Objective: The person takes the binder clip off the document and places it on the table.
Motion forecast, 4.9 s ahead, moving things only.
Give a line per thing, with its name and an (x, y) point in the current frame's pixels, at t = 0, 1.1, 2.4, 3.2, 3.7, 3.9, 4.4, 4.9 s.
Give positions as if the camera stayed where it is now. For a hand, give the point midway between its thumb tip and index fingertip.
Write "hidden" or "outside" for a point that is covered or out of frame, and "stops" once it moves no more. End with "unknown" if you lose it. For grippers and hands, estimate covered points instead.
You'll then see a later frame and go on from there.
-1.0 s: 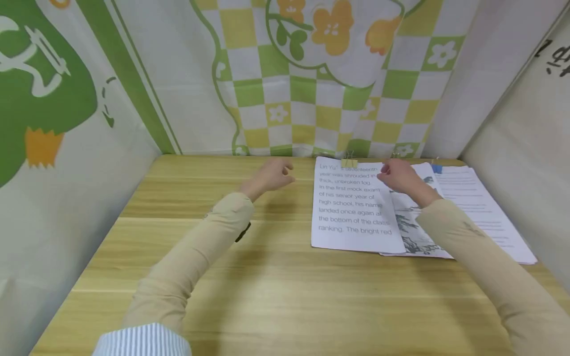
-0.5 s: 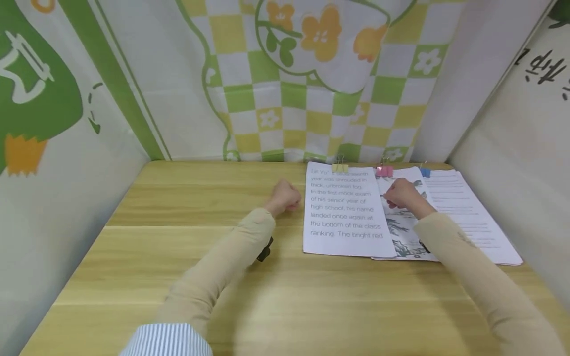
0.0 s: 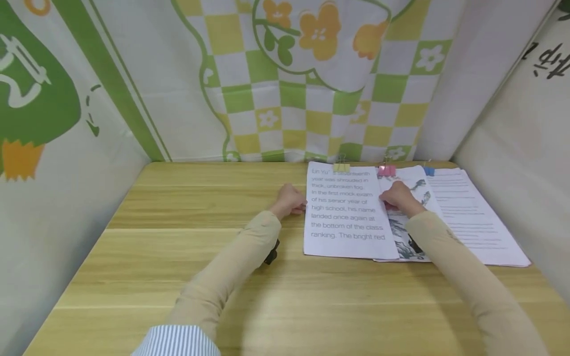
large-print text document: (346, 212) (342, 213) (337, 239) (328, 260) (325, 265) stops
yellow binder clip: (341, 167) (342, 169) (329, 187) (320, 200) stops
left hand: (297, 201) (295, 202) (290, 201) (286, 202) (284, 203) stops
right hand: (375, 198) (370, 203) (363, 221) (357, 237) (352, 234) (348, 219) (335, 196) (320, 194)

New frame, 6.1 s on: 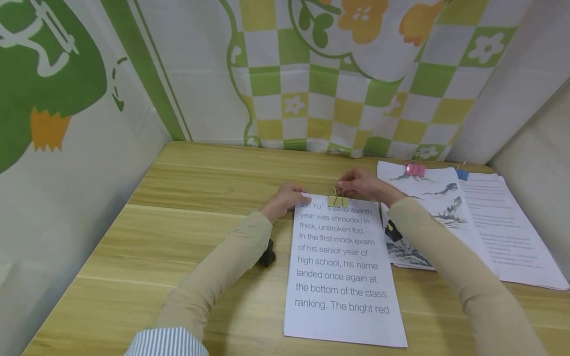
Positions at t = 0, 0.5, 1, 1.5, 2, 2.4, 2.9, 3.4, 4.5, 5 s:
large-print text document: (341, 266) (341, 266) (345, 265) (345, 265) (345, 265) (329, 267) (297, 258) (271, 253) (239, 251) (227, 249)
yellow binder clip: (338, 200) (340, 193) stops
left hand: (302, 197) (302, 198) (302, 198) (302, 198) (302, 197) (291, 198) (261, 195) (235, 194) (209, 192) (201, 190)
right hand: (329, 184) (332, 178) stops

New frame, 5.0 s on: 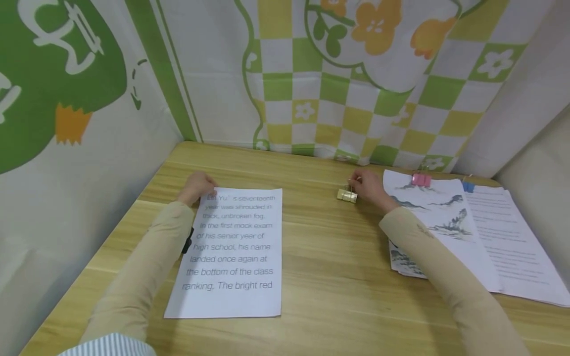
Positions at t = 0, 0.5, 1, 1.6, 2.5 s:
right hand: (342, 182) (342, 181) (342, 182) (351, 179) (437, 193)

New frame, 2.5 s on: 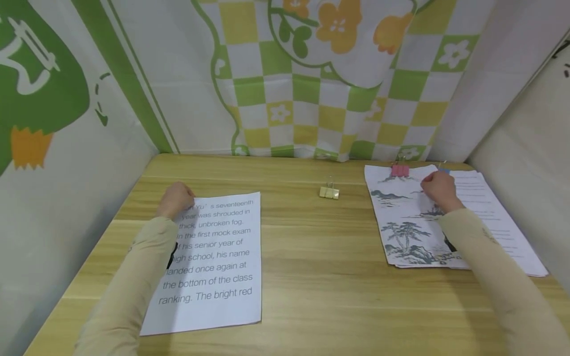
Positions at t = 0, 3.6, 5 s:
landscape painting document: (414, 215) (397, 268) (361, 278)
pink binder clip: (400, 170) (380, 205) (343, 211)
left hand: (187, 202) (214, 189) (291, 227)
right hand: (413, 183) (418, 232) (380, 238)

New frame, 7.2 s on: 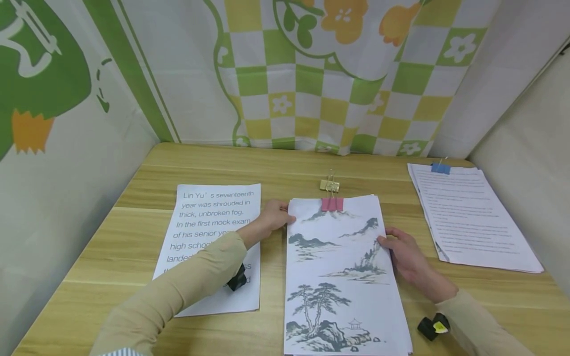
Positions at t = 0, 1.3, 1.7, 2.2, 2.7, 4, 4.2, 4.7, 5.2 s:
pink binder clip: (332, 204) (334, 209) (333, 210) (333, 209) (334, 206) (350, 189) stops
right hand: (366, 233) (325, 186) (324, 190) (323, 190) (326, 187) (343, 172) stops

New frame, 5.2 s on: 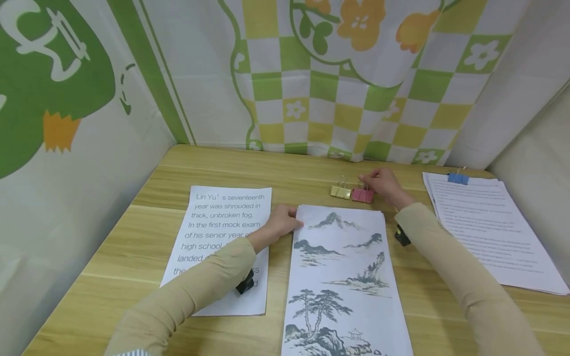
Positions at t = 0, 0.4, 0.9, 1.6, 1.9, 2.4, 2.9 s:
right hand: (354, 180) (353, 180) (353, 179) (362, 174) (378, 175) (418, 178) (487, 201)

